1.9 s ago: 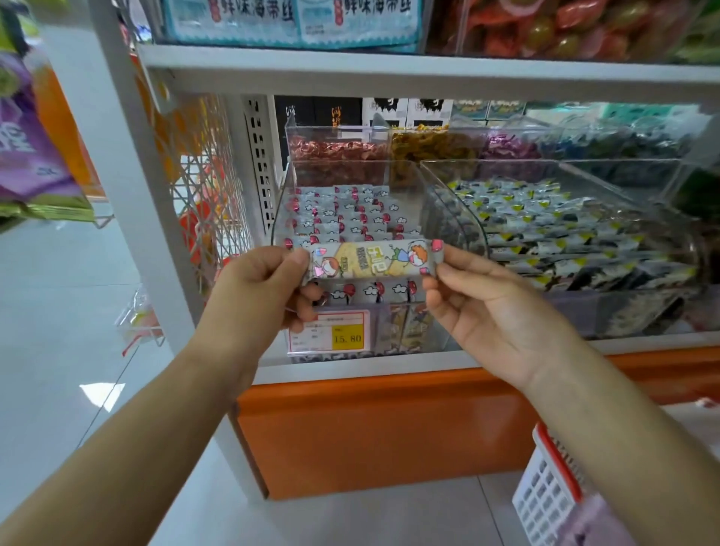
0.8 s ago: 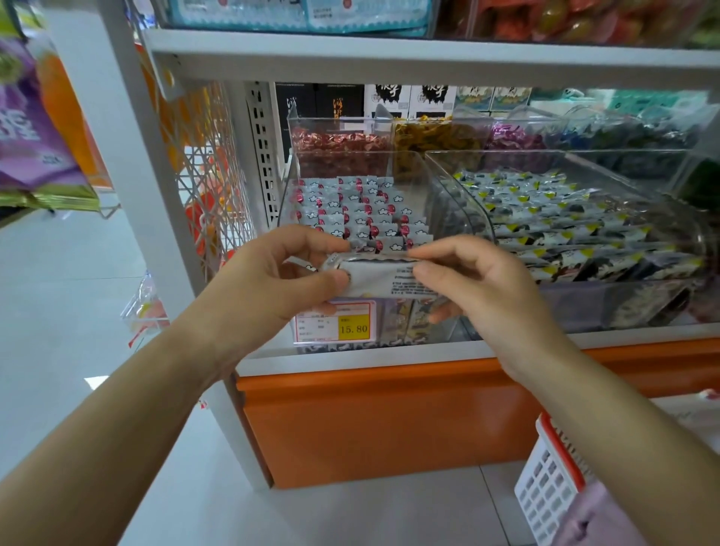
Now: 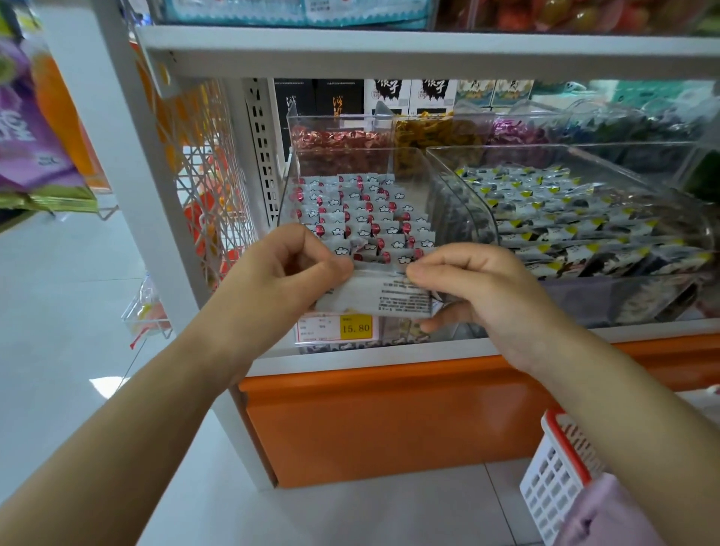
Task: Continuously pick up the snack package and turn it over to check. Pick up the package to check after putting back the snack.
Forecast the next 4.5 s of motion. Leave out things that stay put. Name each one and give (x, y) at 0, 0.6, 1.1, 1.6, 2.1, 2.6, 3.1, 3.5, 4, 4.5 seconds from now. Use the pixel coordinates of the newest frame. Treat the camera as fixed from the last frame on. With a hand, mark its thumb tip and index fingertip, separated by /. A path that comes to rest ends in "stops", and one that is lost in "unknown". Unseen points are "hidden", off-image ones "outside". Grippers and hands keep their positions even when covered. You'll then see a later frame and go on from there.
white and yellow cartoon snack packet: (377, 293) (379, 289) (381, 261) (333, 180) (305, 205) hidden hidden hidden hidden hidden
white and yellow cartoon snack packet: hidden hidden hidden hidden hidden (302, 194) (340, 173) (416, 253) (401, 260) (412, 260)
left hand: (365, 263)/(343, 275) (359, 263)/(343, 273) (357, 269)/(343, 256) (330, 259)/(284, 189) (323, 255)/(285, 187) (319, 250)/(288, 186) (300, 220)/(275, 172) (348, 249)/(367, 269) (330, 248)/(347, 272) (357, 268)/(360, 279)
right hand: (402, 276)/(394, 284) (423, 277)/(397, 277) (423, 262)/(404, 232) (341, 162)/(347, 152) (296, 210)/(300, 203) (310, 204)/(310, 204) (380, 134)/(380, 142) (473, 238)/(470, 247) (462, 261)/(456, 256) (470, 265)/(467, 258)

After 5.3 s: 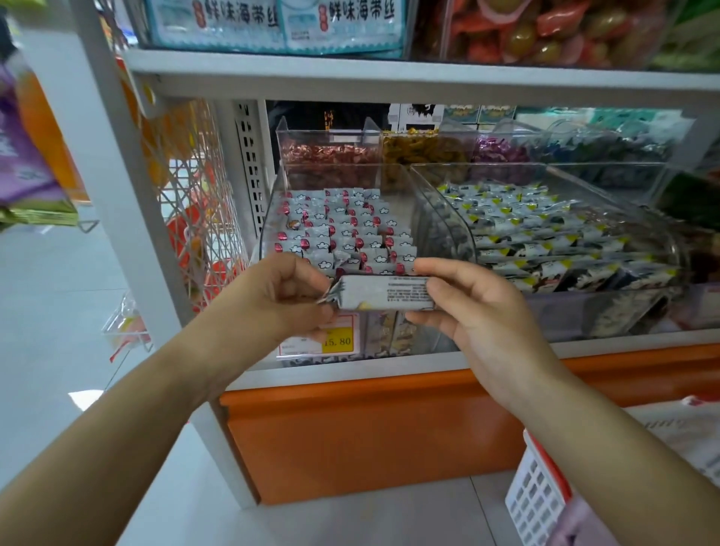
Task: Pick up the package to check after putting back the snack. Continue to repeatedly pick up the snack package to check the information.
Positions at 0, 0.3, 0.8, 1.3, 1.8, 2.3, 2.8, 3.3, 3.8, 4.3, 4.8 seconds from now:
white and yellow cartoon snack packet: (380, 293) (375, 299) (378, 311) (366, 317) (375, 316) (368, 288) (346, 202) (286, 210) hidden hidden hidden
white and yellow cartoon snack packet: hidden hidden hidden hidden hidden hidden hidden hidden hidden (284, 202) (338, 189)
left hand: (338, 314)/(333, 289) (339, 301)/(346, 273) (346, 300)/(357, 289) (323, 280)/(327, 299) (326, 280)/(340, 298) (338, 297)/(347, 268) (309, 259)/(270, 198) (306, 264)/(271, 196) (309, 269)/(273, 196) (310, 269)/(272, 194) (277, 234)/(256, 188)
right hand: (426, 281)/(409, 263) (409, 282)/(399, 269) (405, 277)/(400, 291) (399, 294)/(387, 307) (412, 294)/(400, 307) (419, 266)/(399, 283) (365, 193)/(379, 174) (281, 218)/(289, 221) (292, 208)/(295, 207) (285, 205)/(287, 202) (377, 164)/(375, 162)

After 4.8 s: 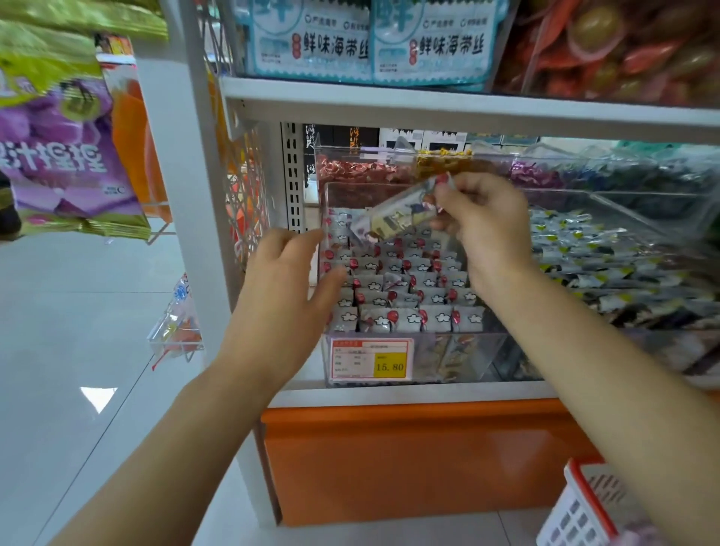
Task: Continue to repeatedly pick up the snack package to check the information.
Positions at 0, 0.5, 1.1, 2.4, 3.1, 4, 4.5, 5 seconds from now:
white and yellow cartoon snack packet: (397, 213) (437, 297) (447, 290) (435, 342) (425, 307) (434, 213) (431, 209) (356, 197)
left hand: (342, 257)/(321, 210) (379, 278)/(390, 304) (396, 296)/(395, 315) (409, 311)/(399, 337) (401, 300)/(402, 296) (373, 229)/(362, 221) (374, 233)/(362, 228) (369, 249)/(355, 205)
right hand: (439, 191)/(438, 189) (502, 295)/(486, 287) (502, 299)/(510, 292) (466, 304)/(458, 323) (477, 300)/(445, 289) (456, 201)/(479, 197) (449, 197)/(460, 196) (339, 207)/(347, 190)

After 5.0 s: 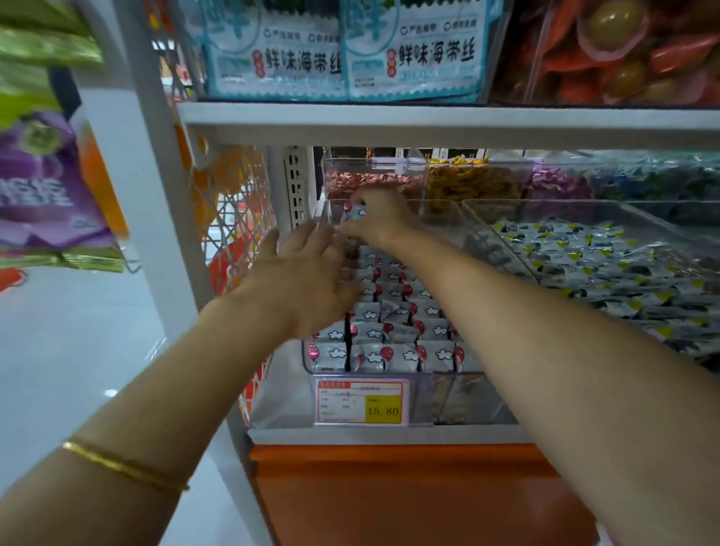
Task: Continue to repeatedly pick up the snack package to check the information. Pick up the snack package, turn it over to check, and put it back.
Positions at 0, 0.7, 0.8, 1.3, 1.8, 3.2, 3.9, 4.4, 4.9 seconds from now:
white and yellow cartoon snack packet: hidden hidden (331, 237) (401, 236) (442, 312) (427, 343) (419, 370) (433, 371) (436, 363)
left hand: (361, 275)/(348, 225) (353, 287)/(329, 235) (353, 289)/(327, 232) (355, 268)/(327, 217) (363, 299)/(377, 315) (376, 351)/(392, 311) (389, 341)/(366, 362) (399, 359)/(397, 337) (414, 359)/(412, 356)
right hand: (335, 227)/(344, 208) (342, 230)/(345, 230) (340, 222)/(343, 225) (442, 208)/(445, 212) (512, 300)/(509, 305) (473, 325)/(466, 321) (461, 335)/(458, 353) (476, 357)/(466, 364) (477, 347)/(467, 358)

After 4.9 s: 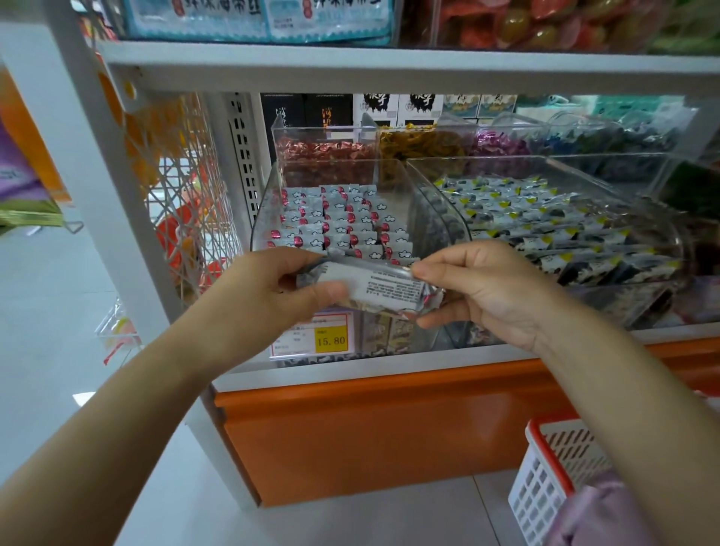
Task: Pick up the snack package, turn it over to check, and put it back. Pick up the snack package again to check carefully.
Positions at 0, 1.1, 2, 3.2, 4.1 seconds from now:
white and yellow cartoon snack packet: (371, 286) (367, 158) (284, 195) hidden hidden
white and yellow cartoon snack packet: hidden hidden hidden (347, 186) (357, 240)
left hand: (349, 279)/(348, 278) (346, 192)/(315, 204) (301, 219)/(265, 180) (290, 193)/(263, 162) (292, 236)/(299, 275)
right hand: (408, 272)/(401, 284) (379, 140)/(387, 142) (285, 190)/(285, 189) (387, 143)/(382, 150) (418, 255)/(415, 236)

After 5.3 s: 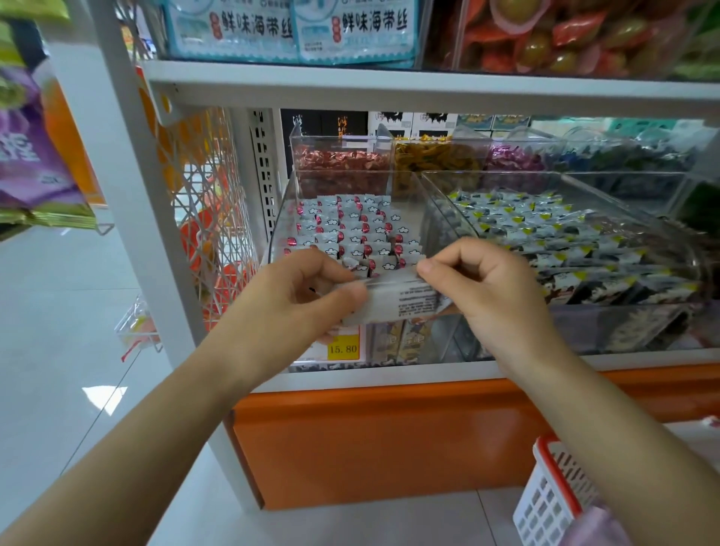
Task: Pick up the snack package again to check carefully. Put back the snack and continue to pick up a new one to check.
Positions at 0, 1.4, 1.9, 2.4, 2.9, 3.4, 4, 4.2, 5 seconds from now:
white and yellow cartoon snack packet: (388, 297) (377, 304) (381, 265) (402, 167) (375, 161) (315, 180) hidden hidden hidden
left hand: (361, 285)/(361, 284) (336, 279)/(341, 295) (352, 277)/(365, 270) (361, 199)/(333, 191) (367, 200)/(325, 216) (363, 218)/(325, 208) (361, 230)/(329, 213) (336, 241)/(325, 208) (310, 300)/(308, 250)
right hand: (416, 261)/(418, 280) (436, 254)/(406, 283) (426, 252)/(402, 228) (405, 150)/(416, 151) (378, 145)/(395, 141) (311, 173)/(319, 155) (353, 172)/(333, 172) (369, 228)/(350, 218) (324, 264)/(322, 269)

